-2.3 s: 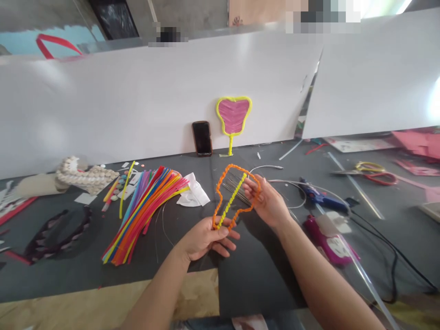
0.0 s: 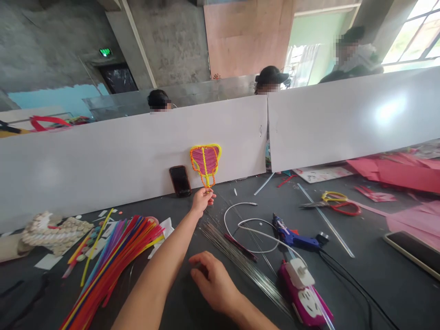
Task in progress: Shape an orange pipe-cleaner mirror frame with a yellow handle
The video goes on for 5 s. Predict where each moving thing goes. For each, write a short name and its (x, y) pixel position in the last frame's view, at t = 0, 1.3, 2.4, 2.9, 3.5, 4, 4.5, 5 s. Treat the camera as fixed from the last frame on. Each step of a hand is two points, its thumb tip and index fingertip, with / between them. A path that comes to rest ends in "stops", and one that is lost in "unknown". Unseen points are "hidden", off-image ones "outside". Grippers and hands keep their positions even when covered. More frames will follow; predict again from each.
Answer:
orange pipe-cleaner frame with yellow center stem: (205, 166) (172, 224) (160, 224) (168, 222) (174, 213) (207, 217) (214, 219) (200, 234)
left hand: (215, 191)/(213, 192) (186, 265)/(186, 261) (192, 263)/(193, 264) (195, 265)/(194, 264) (202, 273)/(203, 272) (200, 282)/(207, 281) (207, 287)/(212, 286) (200, 279)/(205, 275)
right hand: (196, 273)/(188, 265) (190, 294)/(188, 294) (206, 274)/(205, 278) (203, 290)/(202, 291) (205, 284)/(206, 286) (199, 261)/(201, 246) (202, 256)/(201, 250) (196, 276)/(191, 274)

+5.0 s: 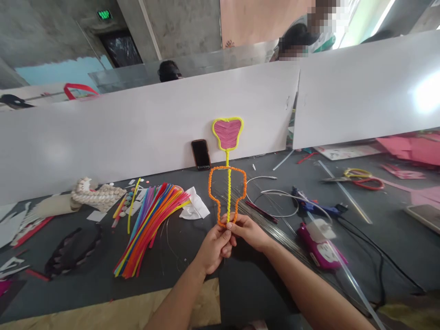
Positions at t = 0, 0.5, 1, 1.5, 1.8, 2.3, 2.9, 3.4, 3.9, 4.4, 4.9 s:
orange pipe-cleaner frame with yellow center stem: (228, 194) (231, 194) (235, 196) (231, 196) (234, 196) (224, 208) (227, 213) (229, 214) stops
left hand: (231, 228)/(233, 227) (230, 225)/(230, 234) (232, 227)/(233, 231) (231, 225)/(229, 236) (231, 226)/(231, 234) (215, 216)/(218, 215) (219, 219)/(220, 219) (221, 219)/(223, 221) (221, 220)/(222, 222) (220, 218)/(224, 221) (222, 222)/(222, 223)
right hand: (228, 224)/(221, 224) (250, 201)/(246, 194) (247, 205)/(240, 204) (242, 206)/(238, 210) (241, 207)/(240, 213) (236, 214)/(237, 219) (224, 231)/(223, 224) (223, 230)/(224, 232) stops

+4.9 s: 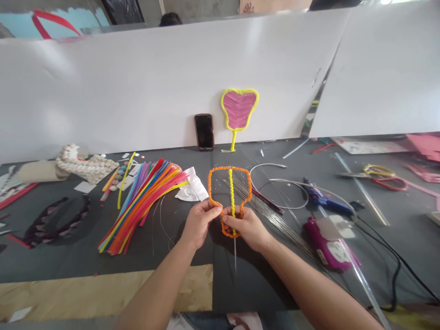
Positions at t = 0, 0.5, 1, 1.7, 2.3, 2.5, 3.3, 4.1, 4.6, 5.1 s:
orange pipe-cleaner frame with yellow center stem: (232, 198) (231, 197) (228, 199) (221, 201) (230, 193) (234, 189) (233, 186) (224, 210) (233, 246) (232, 251)
left hand: (222, 207)/(221, 208) (221, 205)/(222, 206) (226, 211)/(228, 203) (231, 221)/(228, 204) (234, 223)/(232, 212) (239, 223)/(234, 220) (237, 219)/(230, 217) (202, 193)/(204, 187) (222, 207)/(224, 203) (224, 212)/(227, 205)
right hand: (221, 216)/(223, 219) (222, 216)/(224, 218) (220, 220)/(221, 222) (235, 203)/(231, 203) (241, 197)/(239, 198) (245, 193)/(242, 193) (246, 193)/(242, 192) (241, 198)/(236, 200) (239, 199)/(236, 203) (234, 204)/(233, 211)

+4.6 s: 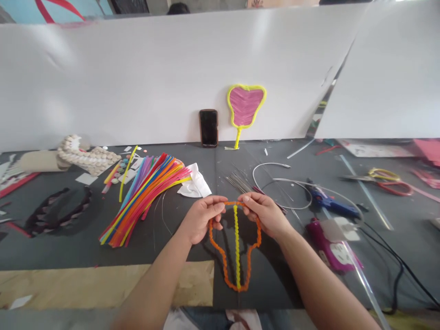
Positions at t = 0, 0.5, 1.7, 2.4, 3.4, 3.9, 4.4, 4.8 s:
orange pipe-cleaner frame with yellow center stem: (236, 243) (234, 248) (236, 248) (233, 242) (238, 226) (244, 209) (243, 217) (234, 232)
left hand: (226, 204)/(227, 200) (228, 209)/(230, 203) (224, 210)/(232, 207) (219, 206)/(226, 204) (226, 203)/(224, 196) (238, 222)/(235, 219) (238, 222)/(238, 221) (225, 204)/(225, 194)
right hand: (243, 197)/(239, 201) (239, 202)/(237, 209) (238, 203)/(234, 206) (236, 204)/(232, 207) (249, 189)/(244, 193) (267, 182)/(263, 183) (254, 186)/(251, 184) (241, 195)/(237, 195)

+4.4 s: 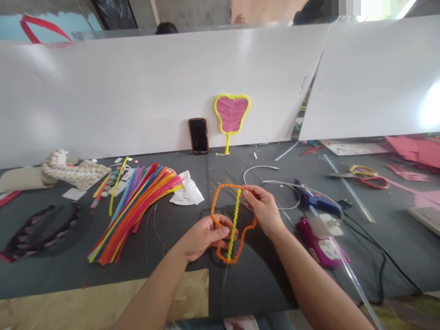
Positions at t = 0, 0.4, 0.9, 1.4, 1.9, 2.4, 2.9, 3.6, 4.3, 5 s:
orange pipe-cleaner frame with yellow center stem: (234, 222) (227, 238) (225, 244) (228, 239) (218, 224) (221, 217) (220, 217) (222, 218) (216, 240) (217, 248)
left hand: (230, 228)/(230, 226) (217, 210)/(217, 200) (216, 209)/(215, 203) (210, 206)/(210, 201) (196, 198)/(195, 193) (202, 201)/(199, 191) (202, 202)/(199, 191) (201, 202)/(199, 190) (209, 208)/(211, 200) (210, 211)/(215, 206)
right hand: (243, 190)/(241, 188) (232, 200)/(228, 200) (226, 206)/(222, 206) (231, 201)/(228, 199) (235, 202)/(234, 193) (238, 198)/(238, 188) (238, 197)/(238, 188) (238, 196)/(237, 188) (226, 212)/(222, 203) (225, 208)/(221, 204)

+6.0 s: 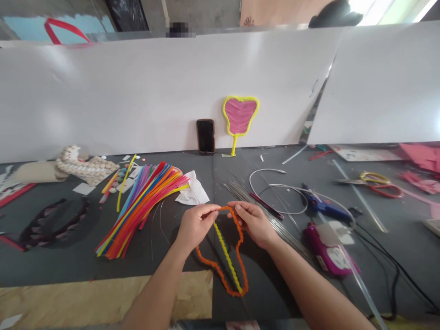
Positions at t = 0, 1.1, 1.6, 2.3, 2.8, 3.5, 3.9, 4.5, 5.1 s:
orange pipe-cleaner frame with yellow center stem: (223, 249) (224, 247) (223, 250) (230, 246) (231, 247) (226, 221) (236, 198) (229, 194) (228, 193)
left hand: (215, 212)/(222, 208) (217, 213)/(220, 206) (214, 214)/(223, 210) (214, 212)/(220, 208) (214, 213)/(222, 210) (203, 197)/(198, 187) (235, 222)/(233, 212) (235, 221)/(233, 218) (236, 222)/(233, 218)
right hand: (235, 204)/(228, 205) (233, 208)/(229, 206) (232, 209)/(228, 208) (231, 211)/(227, 219) (231, 212)/(225, 215) (240, 204)/(237, 208) (255, 191)/(252, 193) (249, 199)/(243, 187) (251, 193)/(247, 189)

